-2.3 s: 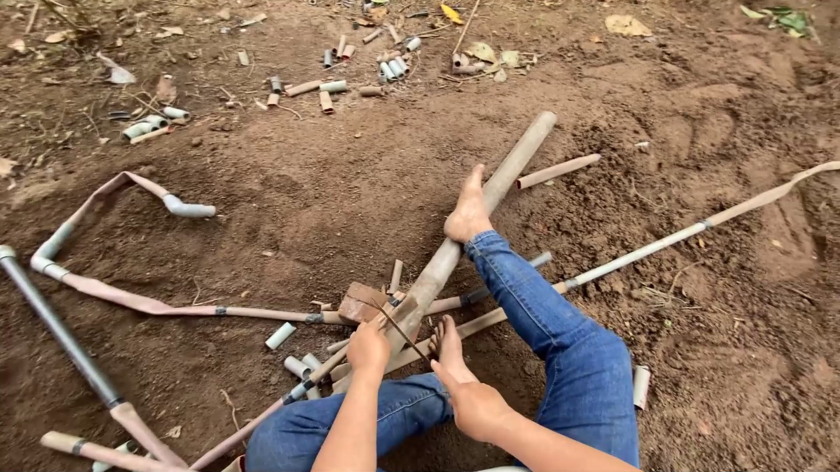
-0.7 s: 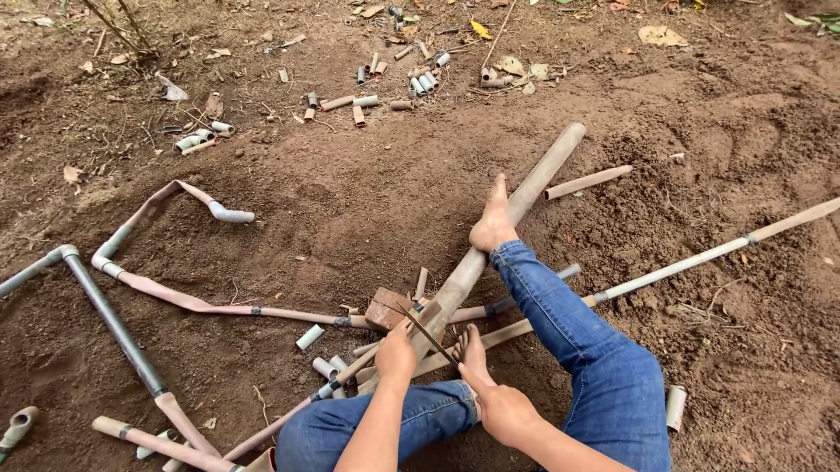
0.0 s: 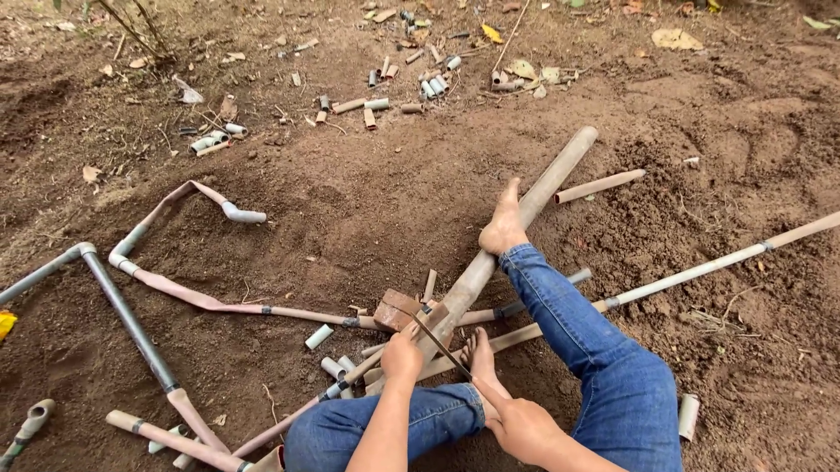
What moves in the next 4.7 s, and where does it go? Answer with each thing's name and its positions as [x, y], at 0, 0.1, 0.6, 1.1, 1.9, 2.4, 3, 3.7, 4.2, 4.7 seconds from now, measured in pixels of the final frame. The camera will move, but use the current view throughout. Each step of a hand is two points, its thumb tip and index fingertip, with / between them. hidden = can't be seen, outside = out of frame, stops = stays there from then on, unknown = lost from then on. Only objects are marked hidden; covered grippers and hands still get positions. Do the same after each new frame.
right hand: [524, 174]/[513, 215] [519, 171]/[515, 213] [523, 176]/[505, 207] [520, 173]/[515, 209] [522, 173]/[510, 208] [519, 172]/[511, 210] [514, 169]/[506, 196] [520, 173]/[508, 212] stops

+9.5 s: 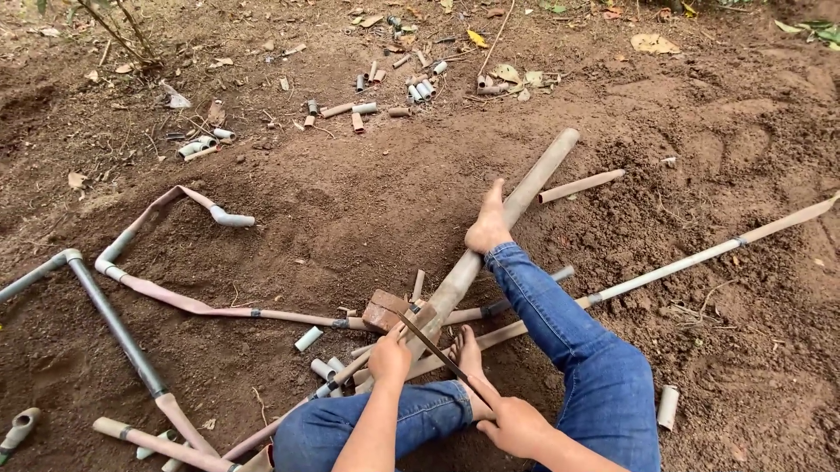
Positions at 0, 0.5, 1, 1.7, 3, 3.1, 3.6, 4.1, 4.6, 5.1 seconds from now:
right hand: [508, 176]/[494, 202] [504, 175]/[494, 208] [504, 175]/[497, 210] [500, 174]/[494, 207] [515, 174]/[502, 208] [479, 212]/[505, 176] [510, 171]/[505, 210] [516, 172]/[507, 209] [488, 229]/[506, 174] [484, 207]/[506, 178]

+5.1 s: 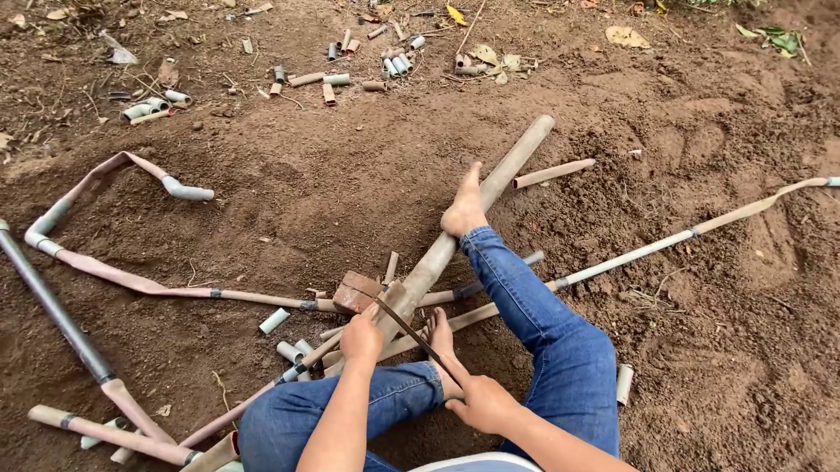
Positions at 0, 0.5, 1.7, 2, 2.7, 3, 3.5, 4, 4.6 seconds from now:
dark hacksaw blade: [420, 341] [421, 350] [400, 338] [406, 341] [410, 342] [412, 330] [410, 332] [395, 322] [378, 320]
short thin brown pipe: [354, 326] [352, 326] [336, 321] [341, 317] [346, 318] [343, 316] [341, 319] [348, 319] [343, 329]
left hand: [374, 323]/[374, 318] [374, 320]/[370, 315] [325, 305]/[321, 298] [334, 312]/[336, 308] [370, 313]/[360, 293] [364, 308]/[363, 300] [362, 309]/[361, 308] [370, 314]/[366, 314] [363, 316]/[365, 317]
right hand: [457, 190]/[480, 162] [482, 159]/[473, 196] [440, 384]/[438, 371] [443, 388]/[444, 372] [452, 391]/[450, 375] [452, 387]/[452, 372] [452, 387]/[446, 358] [437, 372]/[425, 343] [417, 357]/[398, 327]

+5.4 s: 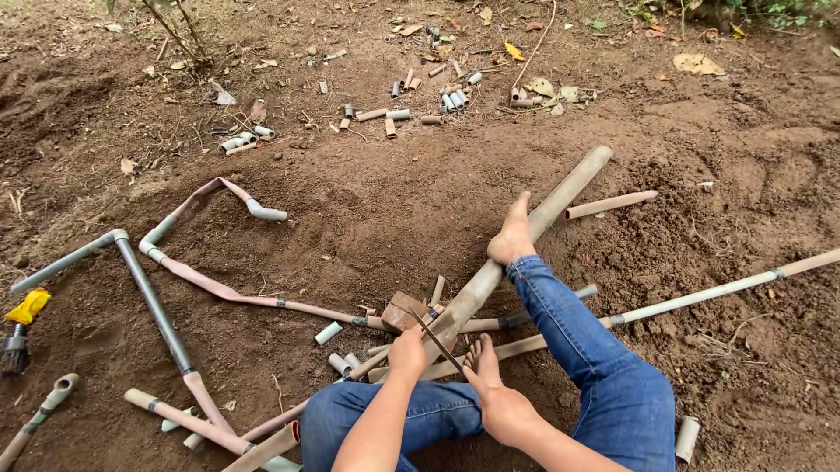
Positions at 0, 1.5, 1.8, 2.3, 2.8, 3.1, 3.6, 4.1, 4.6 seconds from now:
dark hacksaw blade: [440, 345] [442, 354] [452, 363] [450, 366] [442, 348] [447, 362] stops
right hand: [482, 399]/[468, 365] [491, 414]/[472, 377] [492, 423]/[476, 383] [538, 188]/[520, 219] [530, 186]/[517, 225] [534, 187]/[522, 221] [503, 244]/[524, 190] [504, 242]/[527, 190] [530, 199]/[520, 204]

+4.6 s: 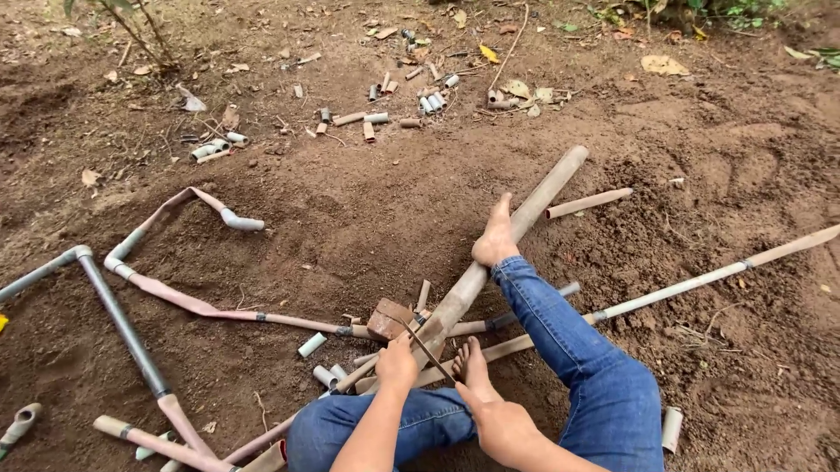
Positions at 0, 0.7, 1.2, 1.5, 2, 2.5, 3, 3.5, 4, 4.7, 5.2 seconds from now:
right hand: [511, 199]/[501, 204] [493, 226]/[512, 196] [491, 251]/[508, 196] [527, 198]/[518, 227] [462, 401]/[469, 357] [472, 407]/[456, 375] [472, 406]/[462, 372] [482, 414]/[463, 379] [473, 406]/[459, 373] [477, 401]/[467, 364] [471, 398]/[460, 364]

